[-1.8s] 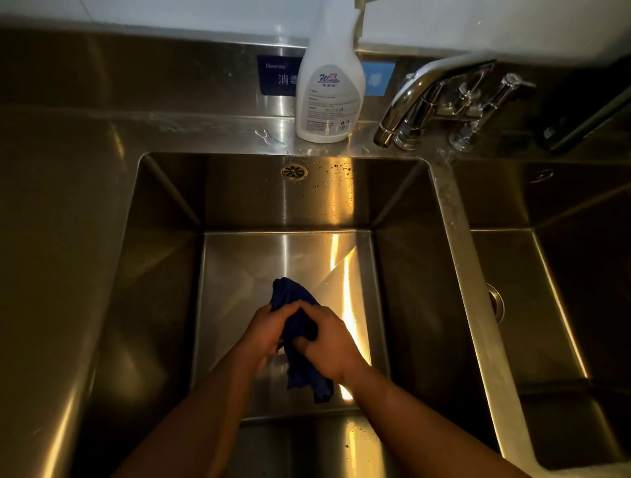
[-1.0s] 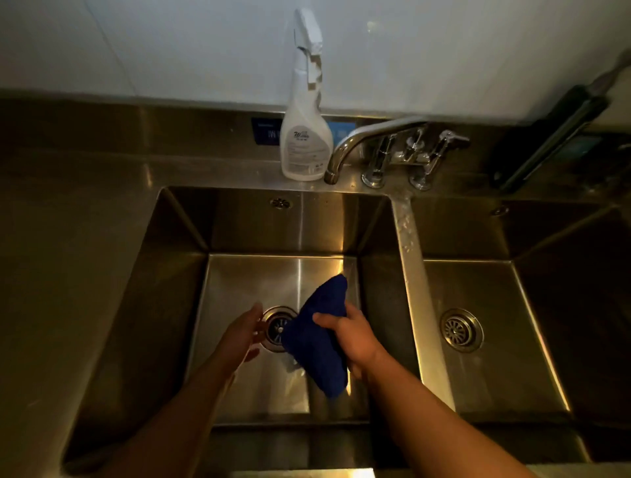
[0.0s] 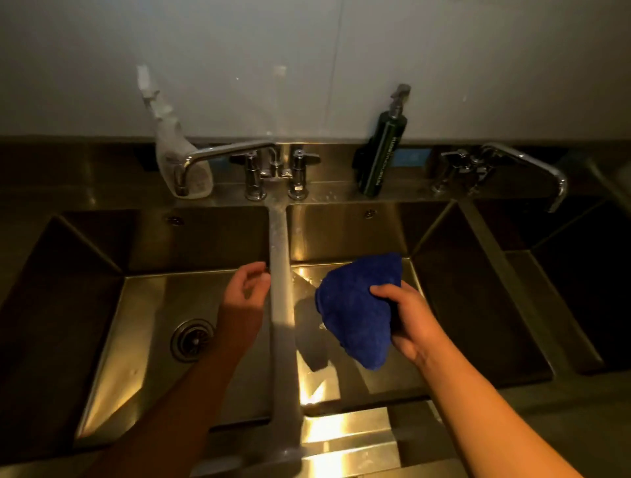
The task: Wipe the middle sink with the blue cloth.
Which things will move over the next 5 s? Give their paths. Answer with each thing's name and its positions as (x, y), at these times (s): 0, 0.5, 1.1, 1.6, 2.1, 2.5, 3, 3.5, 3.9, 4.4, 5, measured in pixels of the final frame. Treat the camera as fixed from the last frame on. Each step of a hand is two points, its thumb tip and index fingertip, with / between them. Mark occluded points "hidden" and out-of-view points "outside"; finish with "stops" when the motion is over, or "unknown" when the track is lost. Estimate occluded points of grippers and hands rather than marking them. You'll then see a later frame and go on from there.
blue cloth: (359, 309) (418, 313) (426, 313) (402, 306) (402, 317) (403, 314) (411, 328) (405, 314) (393, 280) (418, 356) (402, 306)
left hand: (265, 276)/(267, 263) (345, 298)/(341, 280) (363, 290)/(359, 277) (373, 287)/(368, 278) (349, 310)/(333, 289) (348, 330)/(333, 300) (341, 343)/(333, 307) stops
right hand: (367, 289)/(363, 273) (425, 296)/(421, 282) (422, 297)/(423, 284) (406, 298)/(406, 293) (402, 307)/(409, 289) (390, 324)/(391, 299) (403, 351)/(395, 317) (388, 330)/(388, 300) (379, 294)/(377, 267) (413, 388)/(406, 345) (384, 329)/(386, 294)

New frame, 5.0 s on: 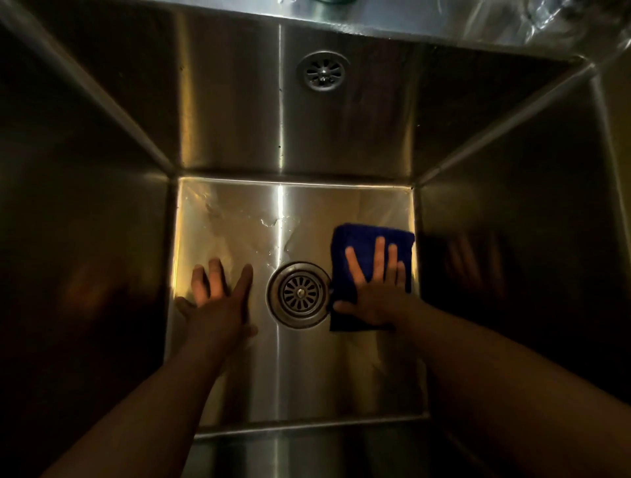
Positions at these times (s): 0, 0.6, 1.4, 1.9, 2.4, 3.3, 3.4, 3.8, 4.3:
blue cloth: (370, 274) (373, 269) (374, 356) (378, 265) (376, 267) (386, 259) (385, 258) (381, 267) (233, 294)
left hand: (254, 324)/(248, 262) (252, 324)/(249, 263) (253, 324)/(248, 262) (279, 296)/(266, 249) (310, 292)/(307, 258) (379, 264)/(345, 239) (376, 266)/(343, 249) (361, 261)/(362, 234) (209, 299)/(207, 271)
right hand: (330, 308)/(349, 248) (343, 291)/(350, 247) (349, 390)/(357, 330) (341, 291)/(358, 239) (383, 276)/(418, 247) (402, 281)/(427, 256) (405, 283)/(429, 258) (413, 279)/(430, 258) (369, 296)/(382, 267)

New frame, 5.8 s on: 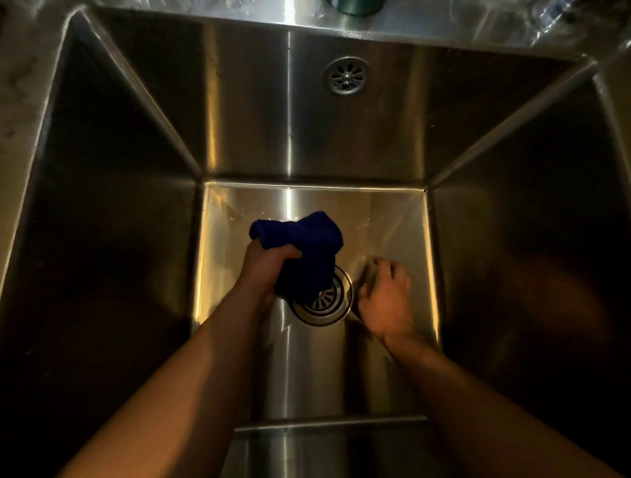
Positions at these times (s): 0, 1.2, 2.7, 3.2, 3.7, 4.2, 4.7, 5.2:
blue cloth: (304, 254) (251, 250) (241, 349) (254, 223) (245, 301) (250, 377) (265, 384) (253, 378)
left hand: (300, 254)/(290, 232) (283, 244)/(259, 209) (257, 375)/(256, 301) (276, 242)/(265, 192) (270, 322)/(254, 271) (281, 409)/(257, 344) (260, 277)/(254, 253) (265, 288)/(257, 242)
right hand: (365, 285)/(374, 256) (368, 285)/(378, 259) (360, 297)/(360, 278) (392, 279)/(398, 262) (380, 277)/(388, 259) (367, 301)/(365, 283) (300, 355)/(294, 342) (242, 403)/(212, 366)

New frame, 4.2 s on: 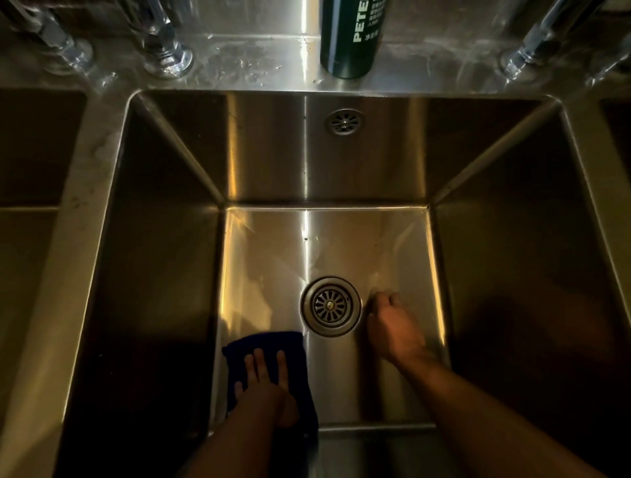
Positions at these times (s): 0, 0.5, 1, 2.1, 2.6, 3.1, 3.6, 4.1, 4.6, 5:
blue cloth: (268, 384) (282, 389) (271, 384) (412, 378) (405, 305) (379, 248) (300, 256) (399, 265) (397, 339) (393, 378)
left hand: (297, 414)/(275, 354) (276, 292)/(270, 270) (281, 302)/(273, 260) (274, 309)/(273, 261) (273, 308)/(273, 262) (272, 308)/(273, 262) (274, 308)/(255, 255) (275, 307)/(254, 258) stops
right hand: (374, 312)/(372, 296) (313, 363)/(308, 351) (261, 407)/(234, 373) (406, 404)/(388, 352) (397, 333)/(377, 284) (360, 271)/(365, 214) (289, 277)/(277, 236) (387, 283)/(380, 240) (389, 354)/(371, 318) (392, 390)/(373, 364)

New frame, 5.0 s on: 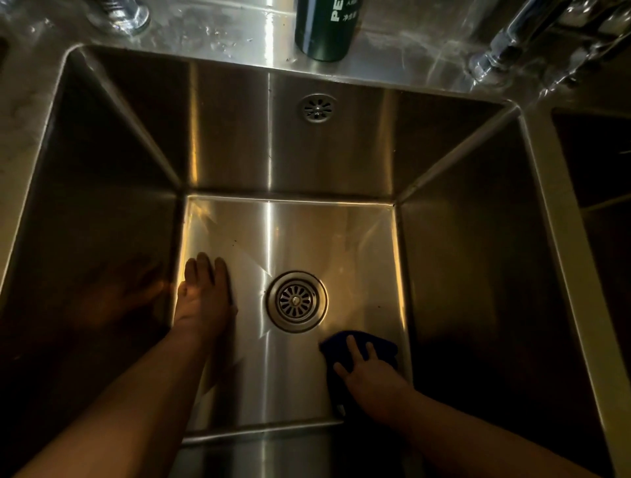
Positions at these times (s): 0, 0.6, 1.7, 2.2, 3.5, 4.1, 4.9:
blue cloth: (357, 373) (339, 344) (291, 314) (309, 302) (348, 288) (340, 287) (420, 292)
left hand: (238, 303)/(216, 253) (237, 304)/(216, 254) (236, 303)/(217, 253) (236, 304)/(217, 253) (239, 301)/(227, 253) (258, 299)/(240, 256) (352, 324)/(309, 265)
right hand: (355, 384)/(337, 359) (330, 364)/(313, 320) (290, 309)/(288, 301) (301, 324)/(284, 303) (330, 307)/(335, 256) (345, 305)/(340, 266) (420, 325)/(426, 253)

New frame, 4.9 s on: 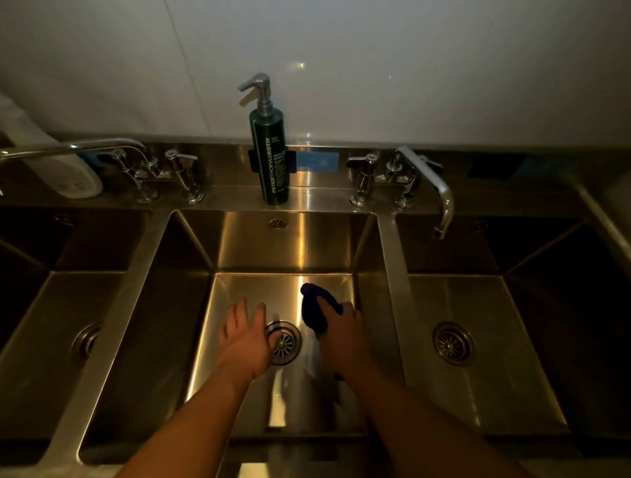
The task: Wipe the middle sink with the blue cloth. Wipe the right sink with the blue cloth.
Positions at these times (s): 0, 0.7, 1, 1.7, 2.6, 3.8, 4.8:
blue cloth: (320, 311) (393, 306) (483, 315) (554, 338) (514, 339) (501, 340) (515, 377)
left hand: (280, 325)/(262, 297) (365, 331)/(347, 294) (440, 330)/(413, 291) (510, 324)/(481, 286) (495, 322)/(466, 300) (472, 334)/(450, 316) (428, 368)/(421, 322)
right hand: (321, 330)/(323, 290) (396, 333)/(398, 282) (486, 343)/(490, 291) (562, 360)/(557, 315) (531, 352)/(509, 322) (502, 337)/(520, 319) (501, 391)/(498, 356)

